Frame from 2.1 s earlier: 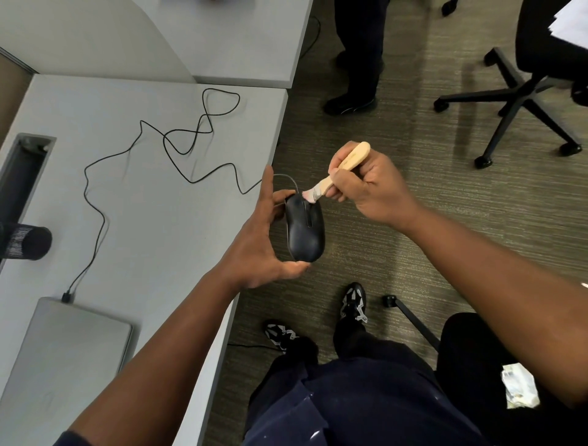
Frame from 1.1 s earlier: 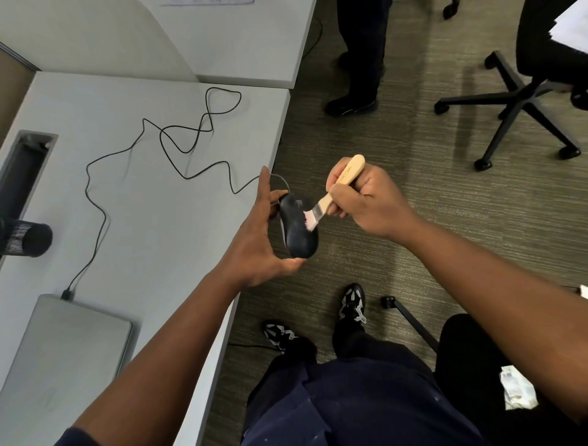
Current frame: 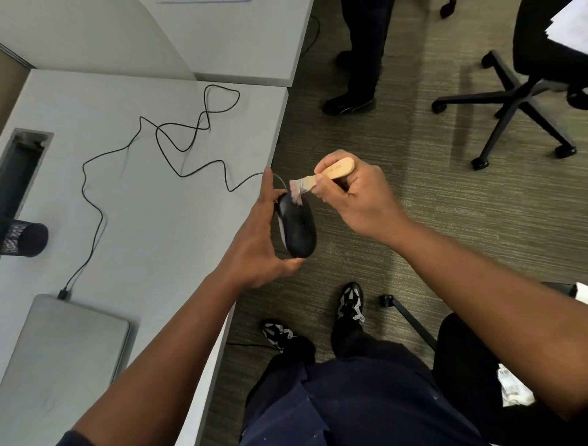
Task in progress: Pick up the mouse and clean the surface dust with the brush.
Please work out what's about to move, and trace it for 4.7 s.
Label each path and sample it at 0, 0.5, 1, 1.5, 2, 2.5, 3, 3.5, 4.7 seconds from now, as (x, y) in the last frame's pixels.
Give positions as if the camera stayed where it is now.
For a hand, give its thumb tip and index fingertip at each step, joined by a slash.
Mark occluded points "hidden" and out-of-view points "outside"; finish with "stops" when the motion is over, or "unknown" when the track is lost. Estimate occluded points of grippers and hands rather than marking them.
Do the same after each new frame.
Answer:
black wired mouse: (297, 226) (300, 229) (295, 226) (292, 226) (298, 229) (298, 230) (285, 219) (284, 218) (286, 212)
small wooden-handled brush: (322, 177) (319, 170) (319, 191) (320, 206) (305, 207) (307, 209) (318, 206) (318, 197) (312, 204)
left hand: (306, 263)/(266, 169) (308, 266)/(272, 171) (305, 260)/(269, 167) (306, 261)/(263, 167) (309, 263)/(266, 167) (308, 263)/(264, 166) (305, 253)/(250, 160) (301, 251)/(251, 157) (307, 245)/(244, 161)
right hand: (317, 177)/(316, 179) (315, 172)/(316, 174) (316, 191)/(314, 194) (317, 195)/(315, 205) (302, 212)/(296, 215) (302, 222)/(299, 218) (316, 214)/(308, 216) (320, 201)/(306, 200) (300, 202)/(294, 200)

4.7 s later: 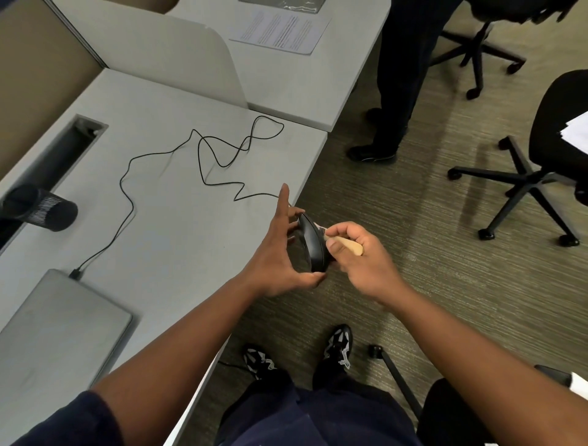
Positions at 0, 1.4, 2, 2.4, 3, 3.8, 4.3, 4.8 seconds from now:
black wired mouse: (311, 243) (297, 241) (298, 242) (304, 248) (299, 241) (299, 243) (294, 239) (295, 239)
small wooden-handled brush: (339, 241) (349, 242) (341, 248) (333, 226) (344, 260) (336, 230) (341, 246) (349, 245)
left hand: (325, 277)/(284, 189) (312, 271)/(294, 201) (312, 273)/(294, 200) (314, 282)/(302, 206) (313, 274)/(294, 198) (312, 273)/(293, 190) (309, 266)/(297, 210) (311, 264)/(297, 209)
right hand: (328, 237)/(324, 234) (340, 248)/(337, 241) (339, 251)/(335, 253) (330, 226)/(326, 229) (339, 258)/(337, 261) (331, 233)/(329, 235) (337, 249)/(334, 251) (343, 251)/(340, 249)

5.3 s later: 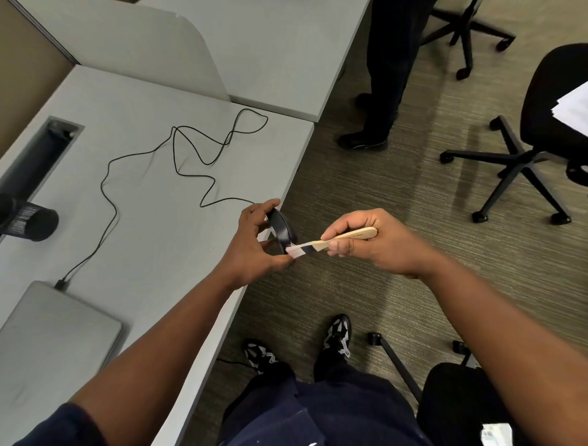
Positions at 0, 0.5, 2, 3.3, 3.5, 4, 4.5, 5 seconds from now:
black wired mouse: (282, 230) (282, 224) (288, 231) (296, 231) (297, 232) (298, 230) (293, 231) (293, 233)
small wooden-handled brush: (333, 241) (341, 235) (351, 225) (348, 215) (338, 216) (336, 215) (333, 225) (338, 227)
left hand: (295, 261)/(279, 203) (302, 248)/(278, 195) (305, 266)/(283, 203) (311, 271)/(276, 188) (311, 272)/(279, 193) (308, 273)/(279, 194) (306, 275)/(275, 193) (307, 276)/(276, 191)
right hand: (330, 247)/(324, 242) (335, 240)/(331, 237) (349, 224)/(344, 223) (342, 220)/(343, 211) (335, 218)/(331, 217) (334, 218)/(329, 216) (331, 226)/(327, 228) (333, 226)/(333, 235)

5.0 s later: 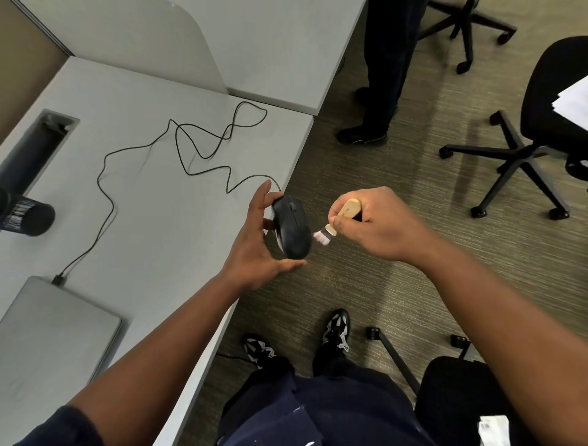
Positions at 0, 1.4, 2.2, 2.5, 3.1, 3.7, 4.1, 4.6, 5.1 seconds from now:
black wired mouse: (292, 227) (304, 235) (308, 235) (310, 237) (311, 238) (311, 236) (308, 233) (310, 235) (306, 238)
small wooden-handled brush: (338, 221) (345, 199) (354, 179) (344, 184) (340, 187) (347, 184) (347, 184) (340, 193) (342, 208)
left hand: (306, 271)/(275, 184) (314, 275)/(294, 194) (316, 278)/(296, 194) (317, 281)/(296, 195) (320, 280)/(295, 193) (318, 279)/(297, 192) (316, 276)/(297, 189) (316, 276)/(299, 190) (313, 279)/(297, 194)
right hand: (333, 219)/(333, 229) (343, 191)/(338, 194) (349, 171)/(344, 176) (339, 176)/(336, 183) (339, 179)/(337, 180) (341, 177)/(338, 185) (341, 176)/(337, 184) (335, 184)/(330, 194) (341, 193)/(335, 204)

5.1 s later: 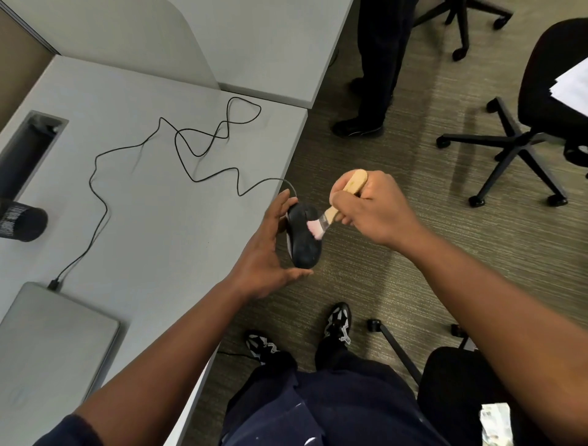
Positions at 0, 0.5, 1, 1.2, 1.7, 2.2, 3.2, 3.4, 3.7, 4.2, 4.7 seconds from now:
black wired mouse: (303, 235) (306, 225) (304, 228) (304, 229) (298, 228) (293, 227) (299, 232) stops
small wooden-handled brush: (338, 204) (341, 205) (343, 205) (345, 190) (333, 212) (321, 223) (315, 197) (317, 218) (322, 195) (334, 197) (340, 226)
left hand: (311, 276)/(292, 191) (319, 271)/(284, 186) (320, 269)/(282, 184) (319, 271)/(276, 178) (311, 266)/(277, 178) (308, 262)/(269, 178) (307, 266)/(284, 186) (307, 265)/(283, 186) (309, 266)/(277, 181) (307, 268)/(264, 188) (307, 268)/(265, 189)
right hand: (336, 189)/(331, 200) (326, 204)/(321, 211) (334, 198)/(326, 204) (340, 181)/(331, 186) (327, 202)/(326, 217) (319, 218)/(320, 231) (311, 194)/(309, 206) (313, 216)/(314, 229) (319, 190)/(315, 200) (331, 192)/(323, 198) (336, 223)/(336, 236)

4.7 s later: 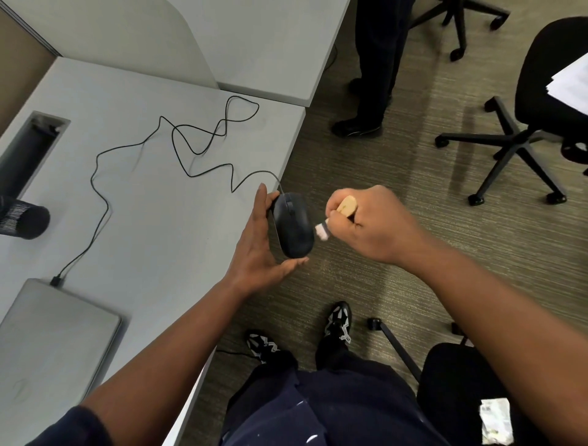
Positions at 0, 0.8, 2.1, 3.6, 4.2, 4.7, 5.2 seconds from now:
small wooden-handled brush: (336, 218) (312, 220) (331, 236) (334, 184) (341, 185) (336, 184) (330, 179)
left hand: (305, 262)/(263, 183) (303, 264)/(264, 182) (311, 263)/(270, 179) (311, 266)/(285, 188) (305, 267)/(285, 194) (303, 270)/(285, 201) (304, 267)/(289, 198)
right hand: (333, 215)/(332, 227) (312, 220)/(302, 218) (326, 236)/(320, 242) (332, 186)/(331, 183) (337, 188)/(336, 183) (331, 186)/(327, 185) (327, 182)/(322, 181)

